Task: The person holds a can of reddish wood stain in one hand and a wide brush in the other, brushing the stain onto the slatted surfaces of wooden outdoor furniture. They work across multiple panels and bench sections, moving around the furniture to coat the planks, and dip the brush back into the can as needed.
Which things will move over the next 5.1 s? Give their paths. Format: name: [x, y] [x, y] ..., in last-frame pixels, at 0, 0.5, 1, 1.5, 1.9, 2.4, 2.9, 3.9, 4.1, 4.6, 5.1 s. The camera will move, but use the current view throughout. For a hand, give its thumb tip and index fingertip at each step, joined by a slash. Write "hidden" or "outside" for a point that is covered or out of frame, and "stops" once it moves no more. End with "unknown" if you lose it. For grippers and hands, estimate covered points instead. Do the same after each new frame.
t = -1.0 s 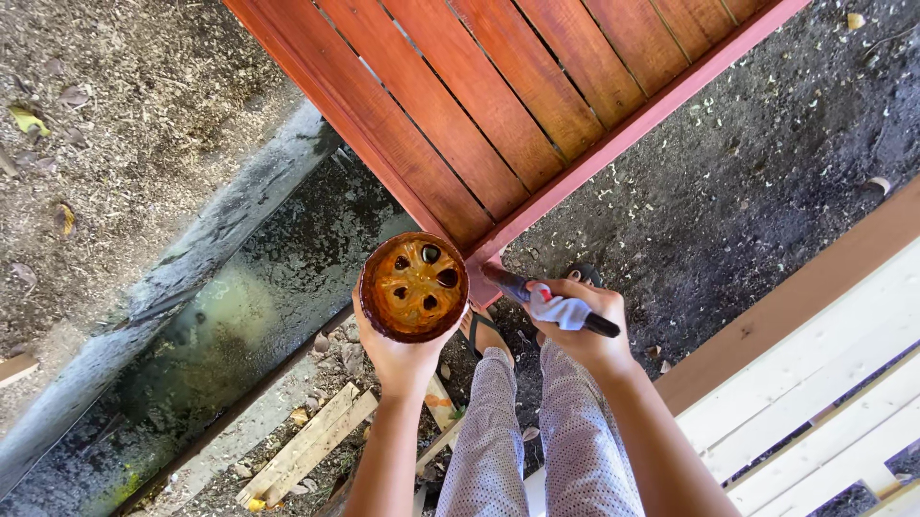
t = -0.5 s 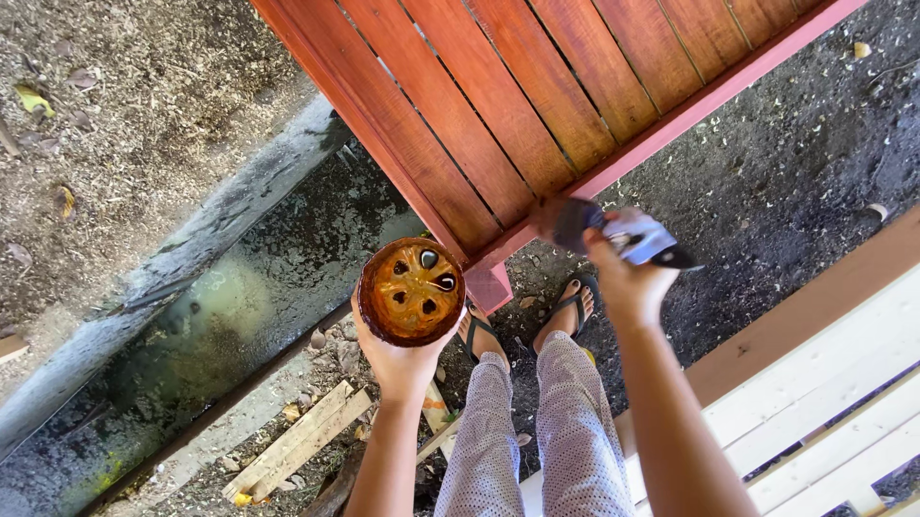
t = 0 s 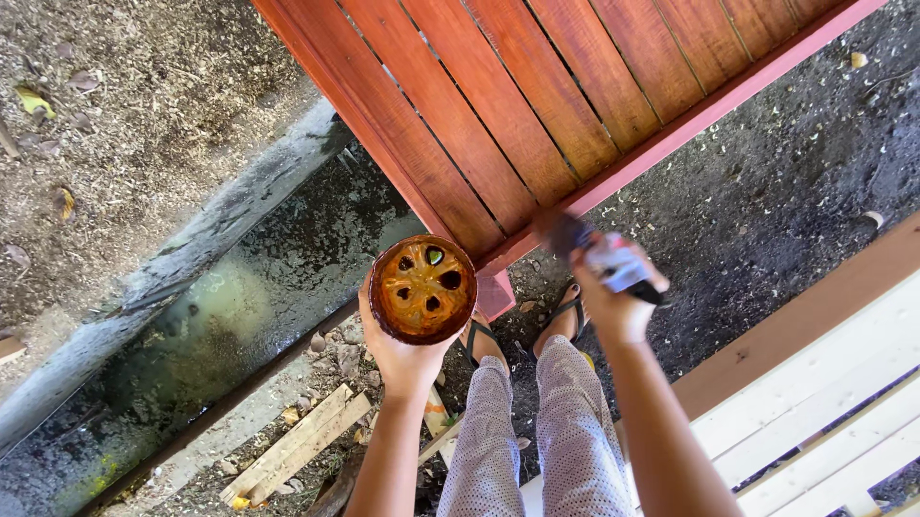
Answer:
round cut-bottle stain container: [423, 290] [461, 284] [496, 286] [524, 270] [476, 238] [443, 241] [438, 256] [494, 223] [506, 200] [561, 152] [591, 143]
wide paintbrush with black handle: [599, 256] [681, 191] [520, 311] [571, 300] [640, 224] [641, 219] [635, 234] [637, 213] [717, 161] [589, 227] [800, 103]
left hand: [469, 310]/[391, 265] [484, 303]/[412, 251] [491, 294]/[455, 249] [514, 289]/[494, 230] [494, 262]/[438, 206] [463, 265]/[396, 217] [462, 278]/[390, 230] [513, 254]/[444, 190] [529, 230]/[456, 167] [588, 186]/[517, 123] [623, 174]/[551, 112]
right hand: [572, 258]/[589, 246] [649, 197]/[675, 184] [505, 310]/[509, 275] [539, 301]/[549, 273] [612, 230]/[634, 210] [612, 225]/[628, 207] [614, 239]/[633, 224] [624, 215]/[644, 197] [695, 157]/[717, 149] [581, 230]/[593, 221] [782, 102]/[796, 99]

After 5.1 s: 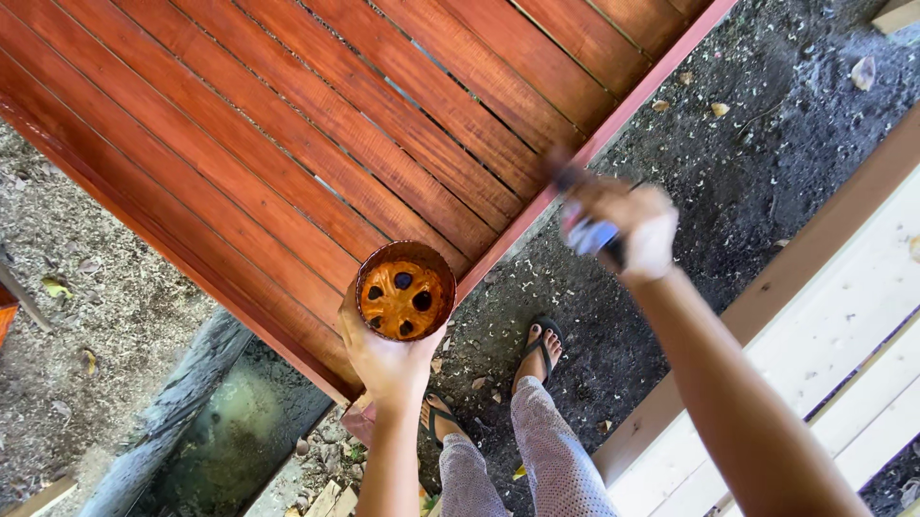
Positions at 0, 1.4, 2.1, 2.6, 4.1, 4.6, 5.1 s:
round cut-bottle stain container: [405, 292] [471, 204] [523, 119] [576, 65] outside outside outside
wide paintbrush with black handle: [586, 213] [654, 161] [653, 175] [621, 200] [670, 129] outside [793, 18]
left hand: [442, 307]/[362, 279] [506, 232]/[432, 185] [551, 155]/[485, 85] [616, 98]/[543, 35] [699, 41]/outside outside outside
right hand: [575, 211]/[578, 212] [647, 175]/[639, 154] [648, 193]/[637, 170] [630, 199]/[614, 185] [650, 125]/[667, 109] outside [773, 28]/[793, 5]

